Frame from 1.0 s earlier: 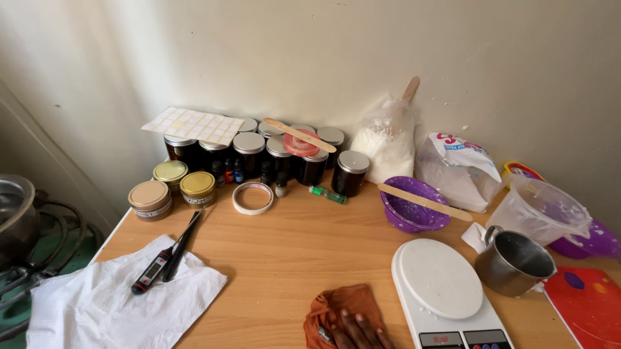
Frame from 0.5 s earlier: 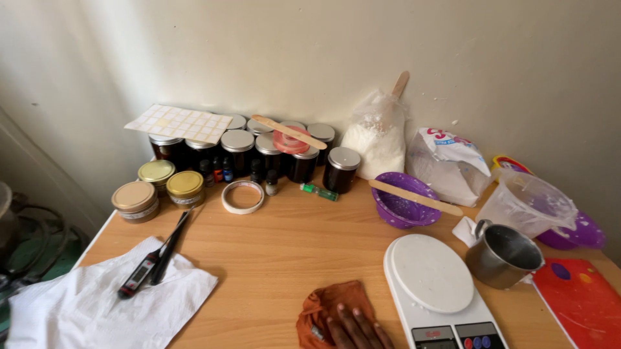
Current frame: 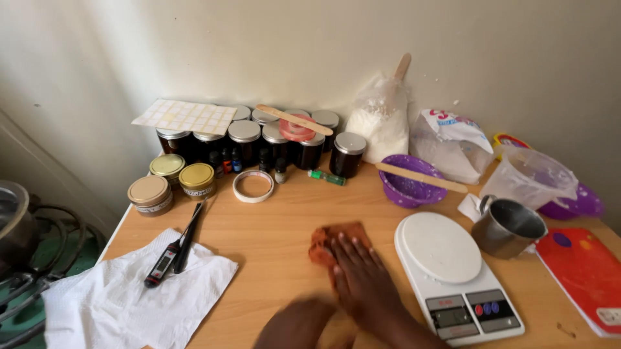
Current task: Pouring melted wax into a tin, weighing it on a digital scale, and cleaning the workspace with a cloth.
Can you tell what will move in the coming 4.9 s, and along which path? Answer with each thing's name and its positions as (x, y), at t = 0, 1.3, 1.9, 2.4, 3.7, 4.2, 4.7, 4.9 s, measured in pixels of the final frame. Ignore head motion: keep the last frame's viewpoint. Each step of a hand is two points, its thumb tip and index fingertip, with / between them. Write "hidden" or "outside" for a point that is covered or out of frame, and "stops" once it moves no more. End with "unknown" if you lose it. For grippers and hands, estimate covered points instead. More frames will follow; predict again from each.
orange cloth: (340, 247) (344, 222) (353, 229) (358, 240) (368, 230) (397, 246) (408, 257) (408, 241)
white digital kitchen scale: (452, 273) (452, 273) (438, 281) (445, 277) (272, 247) stops
left hand: (361, 308)/(349, 284) (367, 237)/(357, 217) (375, 233)/(365, 204) (380, 243)/(376, 219) (398, 257)/(393, 228) (434, 270)/(423, 237) (430, 299)/(410, 268) (423, 274)/(414, 250)
right hand: (339, 267)/(336, 240) (364, 254)/(354, 228) (407, 270)/(426, 231) (452, 237)/(442, 244) (305, 203)/(317, 209) (415, 244)/(398, 246) (434, 261)/(408, 250) (441, 247)/(411, 229)

